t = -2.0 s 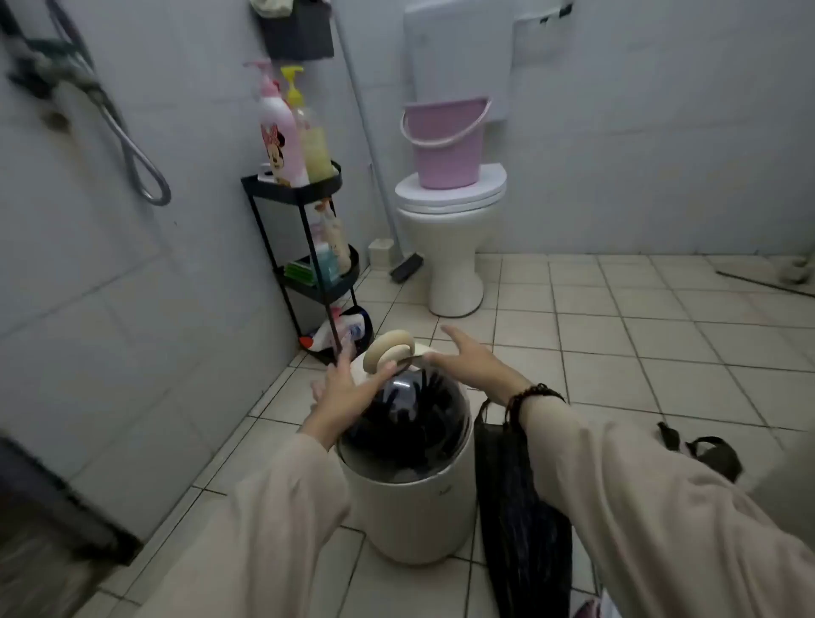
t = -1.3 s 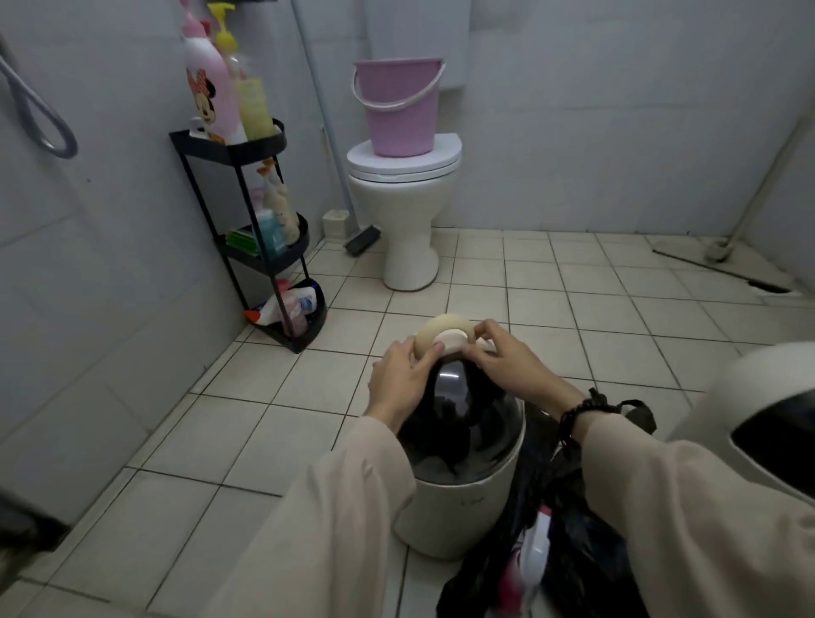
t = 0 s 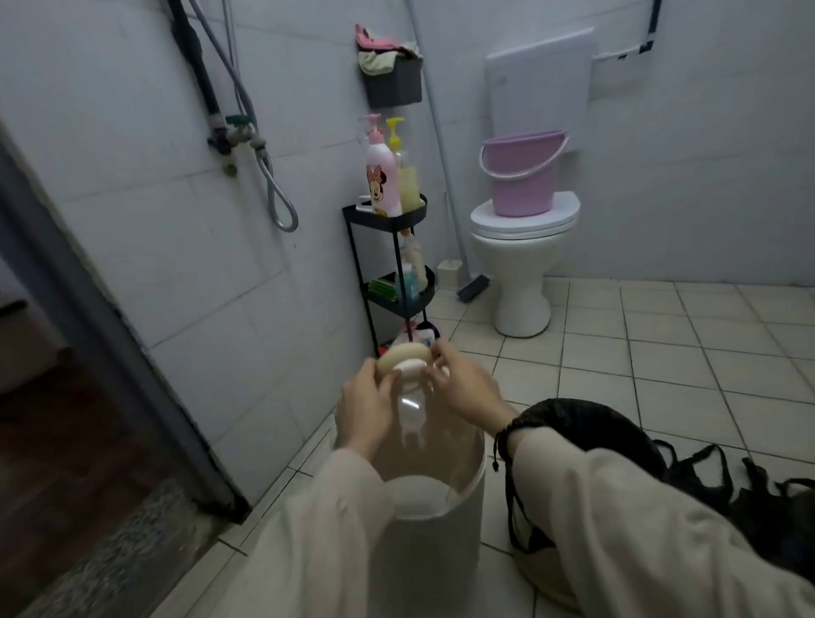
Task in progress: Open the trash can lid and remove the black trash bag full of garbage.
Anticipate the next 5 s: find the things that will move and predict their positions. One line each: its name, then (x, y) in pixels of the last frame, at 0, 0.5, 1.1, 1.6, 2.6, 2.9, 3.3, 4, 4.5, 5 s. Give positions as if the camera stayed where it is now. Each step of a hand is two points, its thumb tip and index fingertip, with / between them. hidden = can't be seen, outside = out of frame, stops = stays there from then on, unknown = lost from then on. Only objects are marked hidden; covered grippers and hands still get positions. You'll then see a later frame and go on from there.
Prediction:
white trash can cover with tinted dome lid: (420, 484) (430, 525) (430, 502) stops
full black trash bag: (586, 446) (586, 446) (586, 446) (592, 468) (664, 451) (691, 421) (728, 439) (686, 447) stops
left hand: (396, 364)/(390, 372) (394, 437)/(384, 433) (523, 479)/(528, 503) (525, 522)/(532, 522) (470, 362)/(486, 365) (537, 349)/(545, 354) (639, 272)/(666, 278) (664, 355)/(683, 351) (673, 370)/(675, 335) (672, 347)/(683, 338)
right hand: (424, 361)/(425, 356) (424, 434)/(425, 417) (681, 475)/(678, 488) (663, 518)/(668, 514) outside (777, 292)/(782, 299) (725, 276)/(707, 294) (677, 364)/(630, 315) (660, 346)/(654, 357) (673, 365)/(670, 384)

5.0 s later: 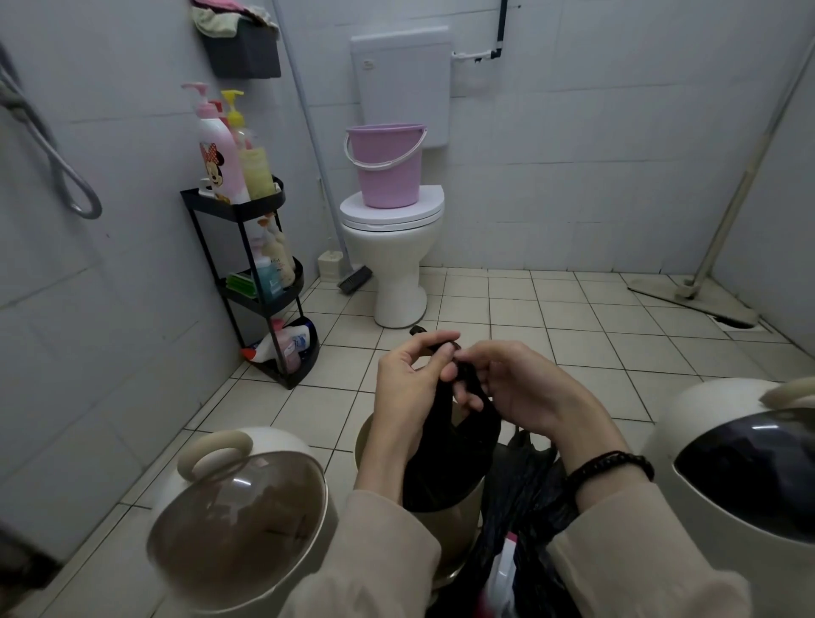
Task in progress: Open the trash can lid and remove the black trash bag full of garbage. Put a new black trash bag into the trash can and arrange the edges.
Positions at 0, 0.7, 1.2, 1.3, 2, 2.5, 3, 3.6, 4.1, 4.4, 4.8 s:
full black trash bag: (452, 440) (435, 419) (444, 433) (433, 444) (502, 410) outside outside outside outside outside hidden
empty black trash bag: (545, 516) (545, 516) (545, 516) (545, 516) (545, 516) (545, 516) (545, 516) (585, 559) (609, 495) (517, 383) (450, 396)
tan inner trash bucket: (439, 512) (439, 512) (439, 512) (439, 512) (439, 512) (439, 512) (439, 512) (439, 512) (439, 512) (439, 512) (421, 502)
left hand: (455, 345)/(463, 335) (406, 347)/(404, 334) (342, 346)/(320, 330) (386, 316)/(342, 288) (469, 331)/(475, 346) (736, 471)/(761, 507) (742, 588)/(737, 592) outside (588, 463)/(594, 474) (447, 396)/(459, 380) (377, 485)/(351, 455)
right hand: (451, 363)/(442, 383) (507, 306)/(498, 301) (580, 356)/(578, 346) (553, 360)/(574, 329) (513, 339)/(511, 330) outside outside outside (661, 494)/(613, 538) (595, 337)/(580, 334) (452, 420)/(457, 405)

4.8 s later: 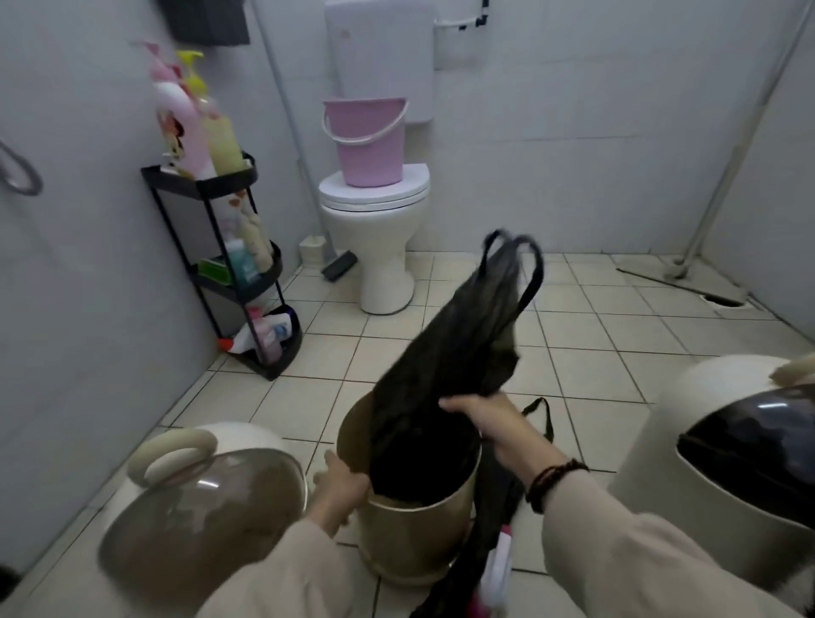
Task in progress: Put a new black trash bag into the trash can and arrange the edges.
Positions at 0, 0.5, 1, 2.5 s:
empty black trash bag: (439, 382) (412, 448) (398, 461) (417, 481)
tan inner trash bucket: (410, 497) (416, 532) (415, 544) (415, 544)
left hand: (361, 481)/(333, 449) (361, 430)/(339, 416) (402, 328)/(419, 332) (388, 389)/(393, 405)
right hand: (443, 408)/(447, 392) (428, 490)/(418, 464) (427, 410)/(405, 420) (426, 396)/(441, 404)

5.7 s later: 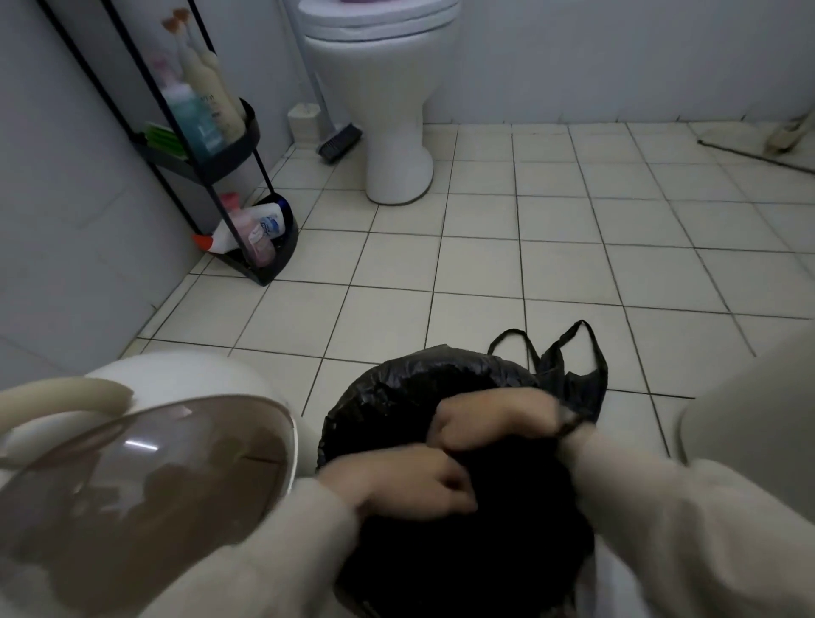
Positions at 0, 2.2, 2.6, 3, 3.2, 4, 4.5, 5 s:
empty black trash bag: (458, 491) hidden hidden hidden (464, 505) (474, 578) (459, 529) (459, 532)

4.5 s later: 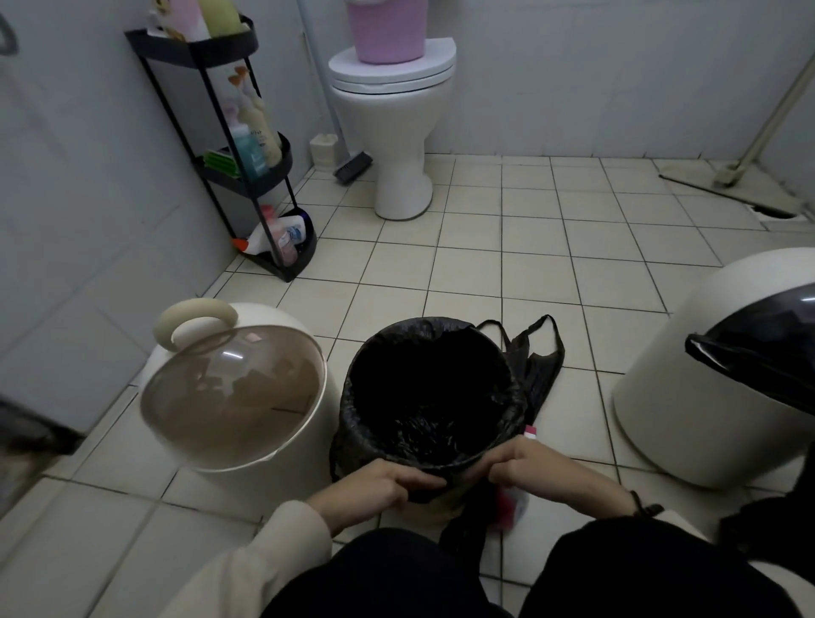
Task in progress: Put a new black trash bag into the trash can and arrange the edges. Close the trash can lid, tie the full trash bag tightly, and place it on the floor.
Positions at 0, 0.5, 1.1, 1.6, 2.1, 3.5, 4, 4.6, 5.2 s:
white trash can cover with tinted dome lid: (239, 408) (239, 408) (239, 408) (239, 408) (239, 408) (244, 417) (160, 191) (424, 282) (366, 398)
empty black trash bag: (430, 405) (430, 405) (423, 386) (422, 385) (428, 387) (384, 378) stops
left hand: (402, 508)/(450, 486) (383, 383)/(348, 376) (422, 478)/(434, 476) (405, 452)/(417, 410) (409, 439)/(414, 415) (165, 341)/(168, 342) outside (350, 55)/(348, 67) (325, 287)/(324, 286)
right hand: (494, 479)/(458, 486) (486, 401)/(492, 376) (474, 454)/(449, 473) (480, 445)/(449, 395) (460, 439)/(453, 413) (214, 314)/(221, 310) outside (408, 38)/(433, 49) (369, 281)/(386, 281)

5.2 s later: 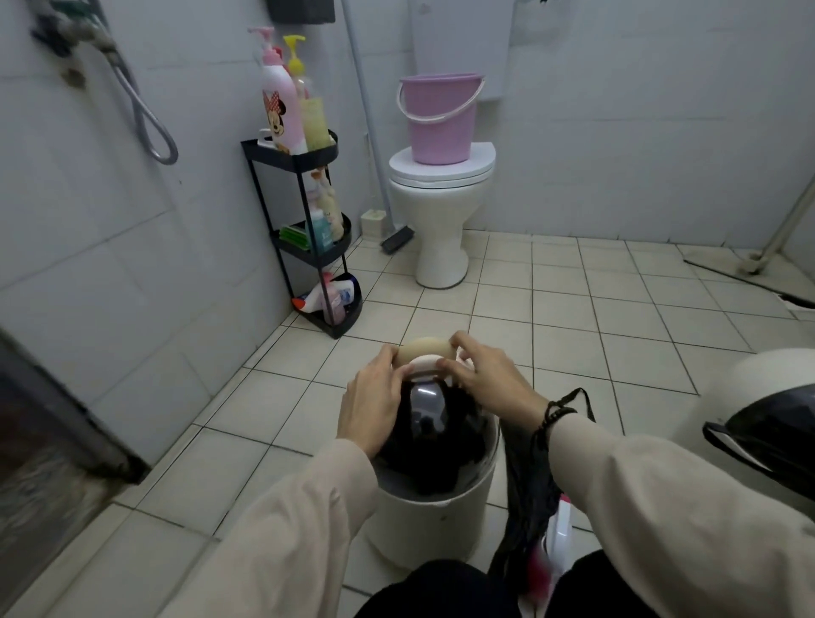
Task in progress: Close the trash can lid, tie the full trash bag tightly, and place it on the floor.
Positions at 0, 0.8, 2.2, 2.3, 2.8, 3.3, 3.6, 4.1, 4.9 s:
white trash can cover with tinted dome lid: (430, 452) (430, 462) (421, 450) (414, 444) (339, 396) (331, 397) stops
full black trash bag: hidden hidden hidden hidden hidden outside outside outside (449, 436)
left hand: (404, 359)/(401, 357) (379, 411)/(373, 381) (389, 518)/(384, 478) (406, 567)/(380, 482) (313, 472)/(307, 419) (604, 439)/(592, 418) outside outside (415, 385)/(419, 378)
right hand: (438, 356)/(449, 356) (453, 384)/(450, 371) (502, 503)/(478, 464) (493, 490)/(469, 454) (391, 429)/(384, 403) (600, 407)/(592, 379) outside outside (456, 407)/(460, 374)

